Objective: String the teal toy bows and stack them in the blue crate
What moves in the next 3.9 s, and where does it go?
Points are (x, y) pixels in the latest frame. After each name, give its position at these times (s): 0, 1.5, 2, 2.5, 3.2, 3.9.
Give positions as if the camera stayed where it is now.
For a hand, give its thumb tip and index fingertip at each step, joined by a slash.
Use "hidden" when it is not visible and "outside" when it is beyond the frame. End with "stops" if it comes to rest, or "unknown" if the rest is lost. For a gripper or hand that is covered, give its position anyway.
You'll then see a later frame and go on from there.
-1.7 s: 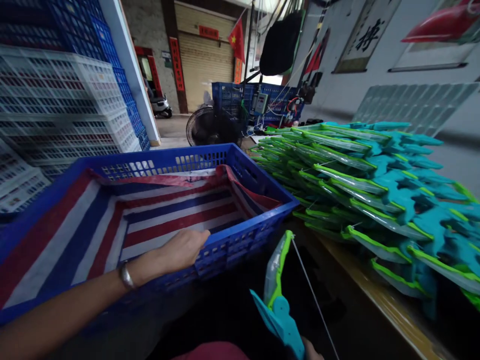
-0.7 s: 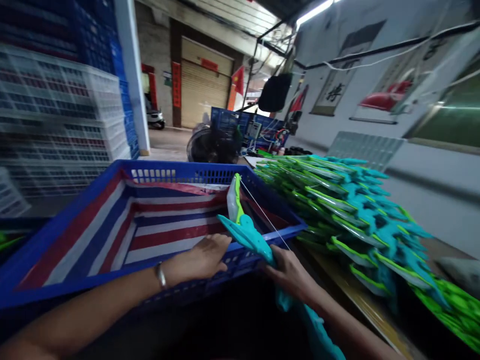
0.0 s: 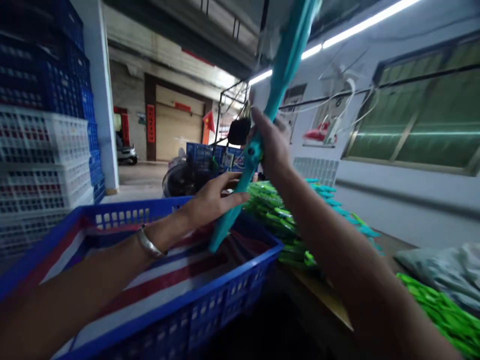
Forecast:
striped tarp liner: (157, 275) (157, 275) (157, 275) (161, 281) (169, 276) (169, 276)
teal toy bow: (255, 152) (175, 319) (176, 334) (187, 312) stops
left hand: (250, 192)/(247, 178) (164, 330)/(169, 323) (167, 346)/(172, 337) (189, 310)/(184, 300) (244, 222)/(242, 223) (246, 227)/(248, 227)
right hand: (257, 105)/(250, 124) (236, 250)/(236, 251) (236, 247)/(237, 250) (236, 252)/(242, 260) (248, 242)/(249, 243) (247, 244)/(251, 247)

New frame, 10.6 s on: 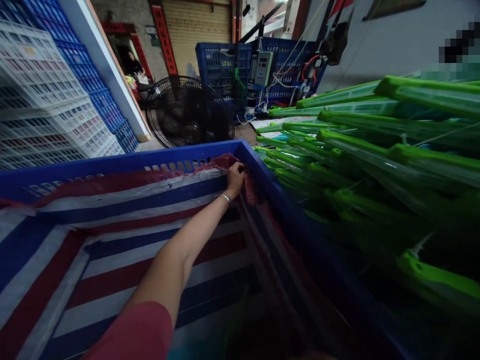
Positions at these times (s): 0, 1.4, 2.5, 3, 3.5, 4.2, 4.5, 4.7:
striped tarp liner: (165, 265) (154, 285) stops
teal toy bow: hidden hidden hidden hidden outside (131, 299) (144, 328) (145, 323)
teal toy bow: hidden hidden hidden hidden hidden (152, 255) (155, 274) (162, 272)

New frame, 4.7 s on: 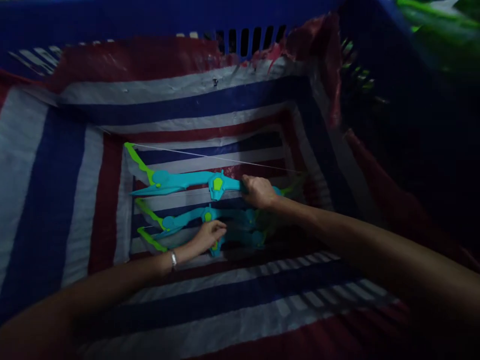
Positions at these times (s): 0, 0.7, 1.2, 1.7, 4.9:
teal toy bow: (217, 184) (211, 198) (213, 195) (213, 194) (201, 199)
left hand: (225, 227)/(224, 227) (204, 219)/(210, 210) (205, 219)/(212, 209) (202, 221)/(211, 208) (215, 198)/(213, 185)
right hand: (244, 192)/(242, 185) (231, 199)/(231, 193) (228, 194)/(230, 190) (230, 191)/(228, 184) unknown

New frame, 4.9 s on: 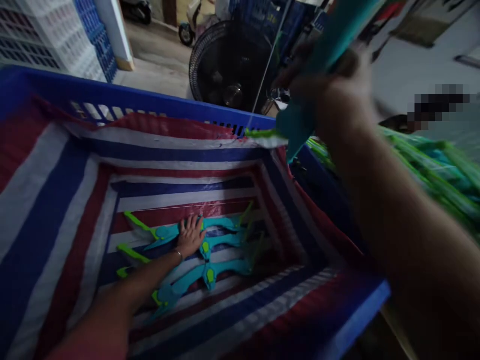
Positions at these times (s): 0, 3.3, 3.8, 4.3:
teal toy bow: (330, 55) (182, 211) stops
teal toy bow: hidden (430, 116) (218, 184) (203, 180)
left hand: (205, 229)/(203, 216) (199, 215)/(199, 203) stops
right hand: (295, 72)/(285, 73) (382, 96)/(367, 117) (186, 192)/(194, 198) (186, 176)/(184, 183)

